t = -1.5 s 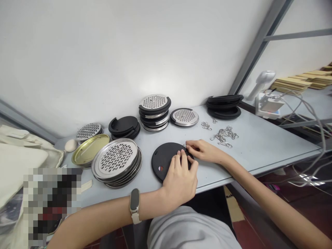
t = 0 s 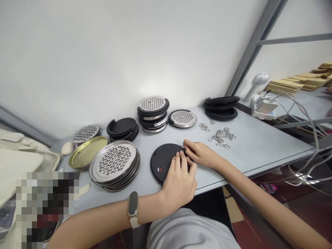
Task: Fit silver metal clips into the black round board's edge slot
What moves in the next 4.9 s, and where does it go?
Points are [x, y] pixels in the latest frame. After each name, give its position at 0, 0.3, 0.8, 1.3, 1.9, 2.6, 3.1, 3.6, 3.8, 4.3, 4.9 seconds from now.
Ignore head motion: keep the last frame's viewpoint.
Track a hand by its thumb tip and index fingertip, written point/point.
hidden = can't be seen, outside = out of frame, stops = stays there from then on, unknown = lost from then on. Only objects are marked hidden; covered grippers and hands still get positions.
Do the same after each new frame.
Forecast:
left hand: [193, 177]/[191, 160] [201, 186]/[191, 159] [203, 188]/[191, 162] [202, 188]/[191, 162] [202, 187]/[191, 162] [202, 185]/[191, 162] [193, 181]/[191, 162] stops
right hand: [185, 149]/[187, 152] [185, 147]/[187, 153] [184, 148]/[192, 155] [184, 147]/[193, 155] [184, 147]/[193, 155] [185, 148]/[194, 155] [184, 148]/[193, 156] [184, 148]/[191, 156] [185, 148]/[191, 157] stops

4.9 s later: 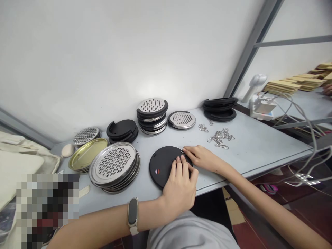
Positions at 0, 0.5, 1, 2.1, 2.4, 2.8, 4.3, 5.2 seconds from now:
left hand: [192, 182]/[190, 166] [180, 191]/[176, 159] [172, 198]/[173, 165] [176, 204]/[173, 166] [176, 204]/[173, 165] [177, 205]/[175, 163] [177, 203]/[177, 158] [177, 200]/[180, 156]
right hand: [184, 151]/[188, 159] [183, 151]/[190, 160] [184, 151]/[192, 159] [184, 151]/[190, 159] [184, 150]/[190, 159] [184, 151]/[191, 160] [186, 152]/[197, 159] [186, 150]/[193, 157]

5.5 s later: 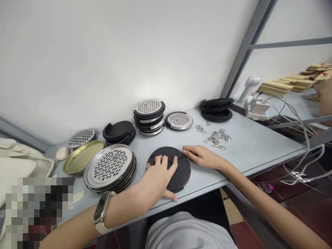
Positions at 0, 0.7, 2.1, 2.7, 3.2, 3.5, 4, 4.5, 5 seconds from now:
black round board: [169, 169] [169, 169] [165, 162] [165, 160] [166, 164] stops
silver metal clip: [182, 151] [181, 151] [187, 148] [183, 144] [177, 145] [178, 146] [178, 144] [178, 146] [177, 147]
left hand: [176, 202]/[177, 157] [175, 203]/[179, 158] [178, 189]/[177, 153] [188, 199]/[182, 156] [192, 216]/[187, 163] [189, 208]/[188, 164] [189, 207]/[189, 165] stops
right hand: [184, 152]/[191, 158] [183, 151]/[190, 159] [187, 148]/[196, 155] [183, 144]/[191, 151] [177, 146]/[185, 151] [178, 145]/[186, 152] [179, 143]/[187, 150] [179, 146]/[187, 152] [178, 147]/[186, 153]

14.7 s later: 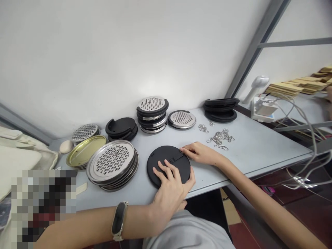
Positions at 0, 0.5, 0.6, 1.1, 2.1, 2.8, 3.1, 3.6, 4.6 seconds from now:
left hand: [189, 201]/[191, 168] [189, 200]/[192, 168] [188, 200]/[192, 168] [188, 199]/[195, 170] [185, 185]/[193, 170] [189, 188]/[194, 165] [189, 186]/[193, 164] [190, 182]/[184, 165] [191, 180]/[179, 171]
right hand: [181, 150]/[193, 158] [182, 151]/[193, 158] [182, 152]/[194, 158] [185, 154]/[198, 156] [186, 150]/[200, 152] [183, 152]/[196, 155] [183, 151]/[196, 155] [183, 148]/[195, 155] [183, 147]/[192, 153]

